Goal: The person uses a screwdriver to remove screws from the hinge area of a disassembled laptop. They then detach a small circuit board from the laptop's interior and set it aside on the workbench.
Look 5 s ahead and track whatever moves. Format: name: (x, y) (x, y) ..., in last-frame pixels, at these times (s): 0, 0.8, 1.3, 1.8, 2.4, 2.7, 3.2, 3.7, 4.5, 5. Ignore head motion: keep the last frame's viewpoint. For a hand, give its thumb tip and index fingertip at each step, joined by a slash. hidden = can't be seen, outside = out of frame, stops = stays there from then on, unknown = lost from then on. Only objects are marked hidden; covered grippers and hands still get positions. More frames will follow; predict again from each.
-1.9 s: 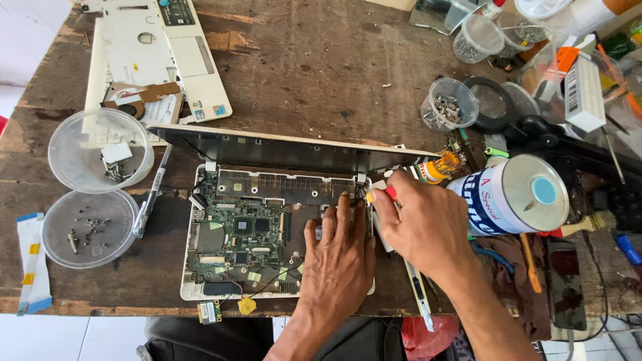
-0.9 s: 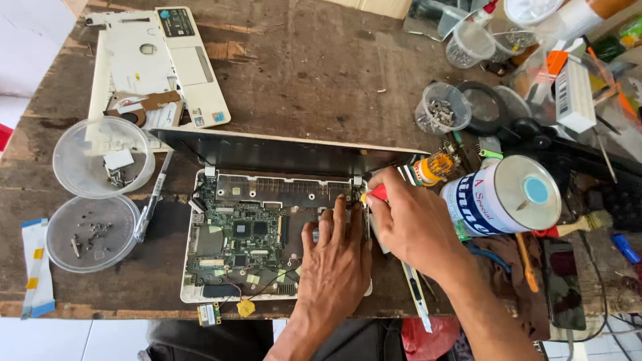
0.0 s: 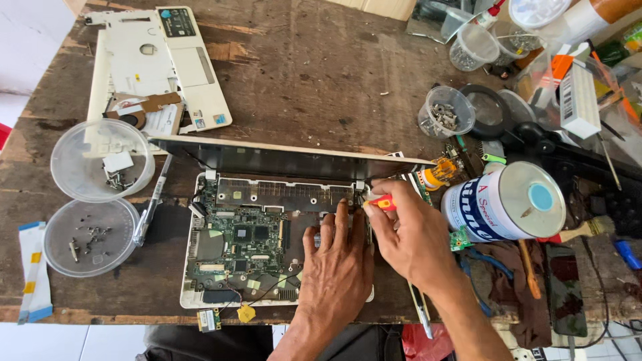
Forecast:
red and yellow screwdriver: (380, 203) (379, 200) (382, 196) (377, 201) (384, 198) (382, 189) (382, 196) (380, 196) (383, 192) (378, 194)
left hand: (370, 248)/(358, 210) (370, 248)/(358, 212) (369, 249)/(358, 211) (370, 249)/(358, 212) (365, 209)/(371, 199) (366, 206)/(370, 200) (372, 209)/(374, 198) (371, 207)/(372, 198) stops
right hand: (370, 207)/(375, 194) (374, 208)/(368, 187) (362, 195)/(382, 189) (375, 212)/(378, 200) (376, 202)/(378, 182) (371, 196)/(383, 186) (379, 198)/(385, 196) (389, 200)/(384, 187) (372, 195)/(394, 200) (379, 202)/(378, 181)

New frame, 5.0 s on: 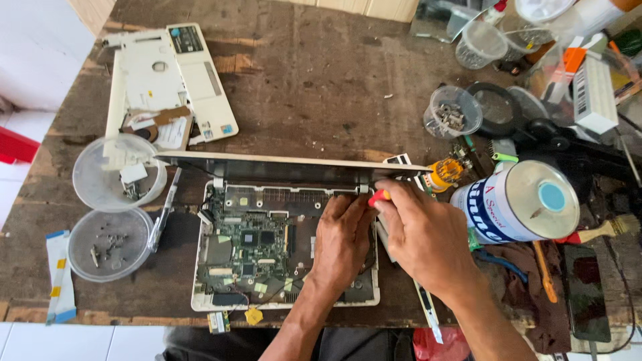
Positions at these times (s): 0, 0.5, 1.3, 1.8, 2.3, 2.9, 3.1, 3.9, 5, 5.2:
red and yellow screwdriver: (378, 198) (380, 197) (384, 196) (377, 197) (375, 198) (419, 240) (398, 231) (374, 245) stops
left hand: (371, 209)/(373, 196) (370, 211)/(373, 195) (371, 210)/(372, 198) (368, 209)/(370, 203) (369, 208)/(371, 203) (311, 243)/(331, 209) (330, 220)/(332, 200) (331, 219)/(332, 204) (314, 221)/(311, 197) (316, 222)/(317, 199)
right hand: (380, 205)/(378, 185) (377, 203)/(381, 185) (385, 201)/(388, 181) (386, 197)/(381, 184) (380, 194)/(378, 183) (420, 229)/(425, 211) (399, 245)/(394, 219) (367, 244)/(370, 225) (368, 246)/(373, 227) (372, 249)/(372, 227)

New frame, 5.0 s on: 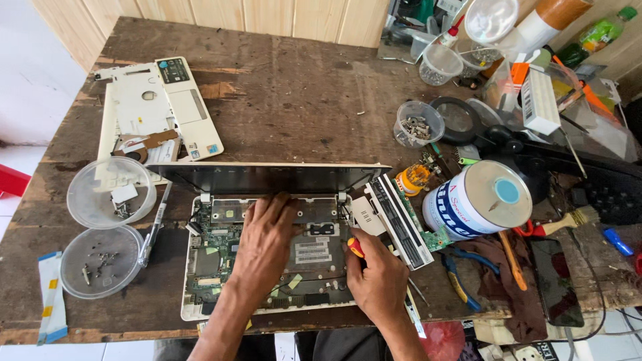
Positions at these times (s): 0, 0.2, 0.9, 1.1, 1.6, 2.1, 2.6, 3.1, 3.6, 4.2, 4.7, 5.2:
red and yellow screwdriver: (355, 248) (355, 247) (455, 255) (458, 257) (356, 347) (330, 317) (344, 314) (345, 302) (362, 298) (329, 290) (351, 292) (347, 288)
small green circuit board with ports: (421, 226) (421, 226) (422, 227) (421, 226) (344, 275) (345, 248) (346, 246) (343, 246) (336, 248) (347, 258) (360, 247) (350, 243)
left hand: (297, 229)/(293, 206) (298, 229)/(299, 208) (299, 226)/(298, 209) (298, 226)/(298, 208) (299, 226)/(297, 210) (300, 225)/(295, 211) (299, 226)/(295, 211) (300, 224)/(297, 207) (299, 225)/(297, 208) (361, 223)/(351, 200) (331, 206)/(332, 202) (331, 203)/(332, 198)
right hand: (349, 249)/(352, 231) (352, 252)/(351, 231) (436, 244)/(441, 260) (438, 244)/(442, 247) (358, 345)/(359, 308) (349, 296)/(334, 294) (350, 321)/(333, 273) (341, 301)/(339, 271) (344, 291)/(347, 277) (308, 295)/(324, 277) (335, 294)/(343, 266) (331, 294)/(335, 268)

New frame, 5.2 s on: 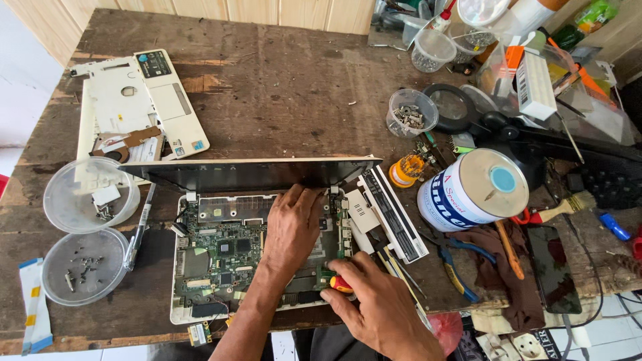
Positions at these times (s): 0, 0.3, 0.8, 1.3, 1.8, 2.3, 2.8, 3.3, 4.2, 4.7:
red and yellow screwdriver: (341, 285) (372, 281) (369, 285) (369, 285) (379, 287) (380, 284) (383, 274) (351, 278) (347, 259) (344, 262)
small green circuit board with ports: (343, 239) (376, 239) (375, 242) (372, 241) (385, 241) (385, 240) (386, 226) (383, 212) stops
left hand: (322, 198)/(323, 193) (325, 204)/(319, 204) (335, 228)/(339, 220) (336, 222)/(336, 220) (338, 227)/(332, 215) (339, 224)/(331, 213) (339, 222)/(330, 213) (339, 220)/(335, 213) (335, 216)/(333, 211) (339, 210)/(333, 210)
right hand: (325, 292)/(328, 265) (356, 283)/(361, 259) (351, 288)/(357, 263) (351, 289)/(357, 263) (362, 291)/(368, 264) (362, 289)/(367, 263) (357, 272)/(379, 248) (341, 275)/(347, 252) (339, 262)/(348, 225) (338, 266)/(344, 231)

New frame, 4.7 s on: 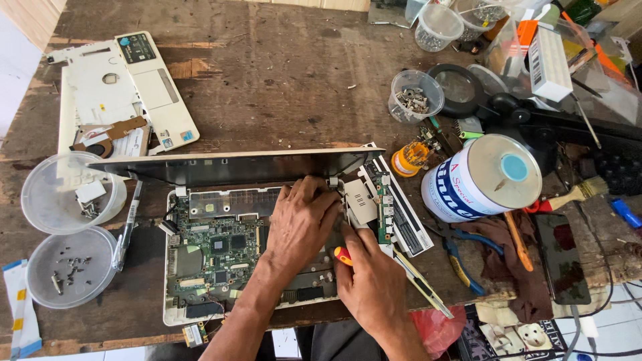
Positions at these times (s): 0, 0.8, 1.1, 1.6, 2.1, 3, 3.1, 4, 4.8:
red and yellow screwdriver: (344, 257) (339, 247) (339, 247) (341, 245) (359, 229) (374, 203) (373, 203) (375, 212) (373, 214)
left hand: (338, 203)/(332, 203) (334, 205)/(330, 210) (328, 213)/(336, 204) (332, 209)/(332, 205) (328, 216)/(338, 202) (328, 210)/(333, 199) stops
right hand: (338, 261)/(343, 225) (339, 257)/(341, 208) (336, 256)/(343, 208) (339, 256)/(343, 208) (346, 222)/(357, 192) (357, 193)/(357, 187) (357, 193)/(358, 186) (358, 215)/(360, 175) (363, 221)/(359, 185)

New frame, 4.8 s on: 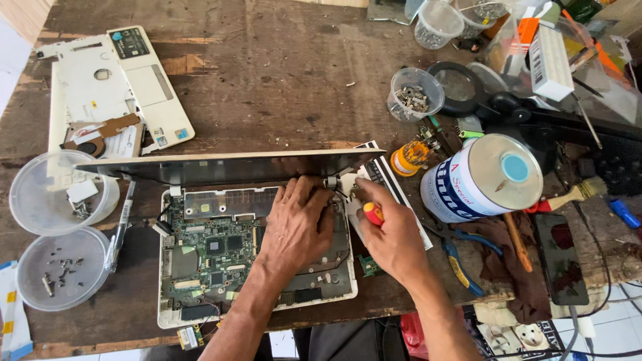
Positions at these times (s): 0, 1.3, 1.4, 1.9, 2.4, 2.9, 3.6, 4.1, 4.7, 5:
red and yellow screwdriver: (373, 214) (363, 228) (364, 228) (410, 232) (415, 253) (393, 266) (409, 209) (367, 202) stops
left hand: (328, 208)/(330, 200) (324, 207)/(327, 195) (325, 207)/(325, 196) (330, 209)/(330, 200) (330, 200)/(330, 193) (322, 195)/(326, 185) (321, 194)/(323, 183) (315, 188)/(319, 182) stops
right hand: (363, 221)/(359, 184) (350, 222)/(345, 209) (350, 223)/(346, 209) (393, 223)/(395, 206) (388, 249)/(413, 229) (376, 261)/(392, 237) (381, 215)/(390, 198) (353, 203)/(361, 188) stops

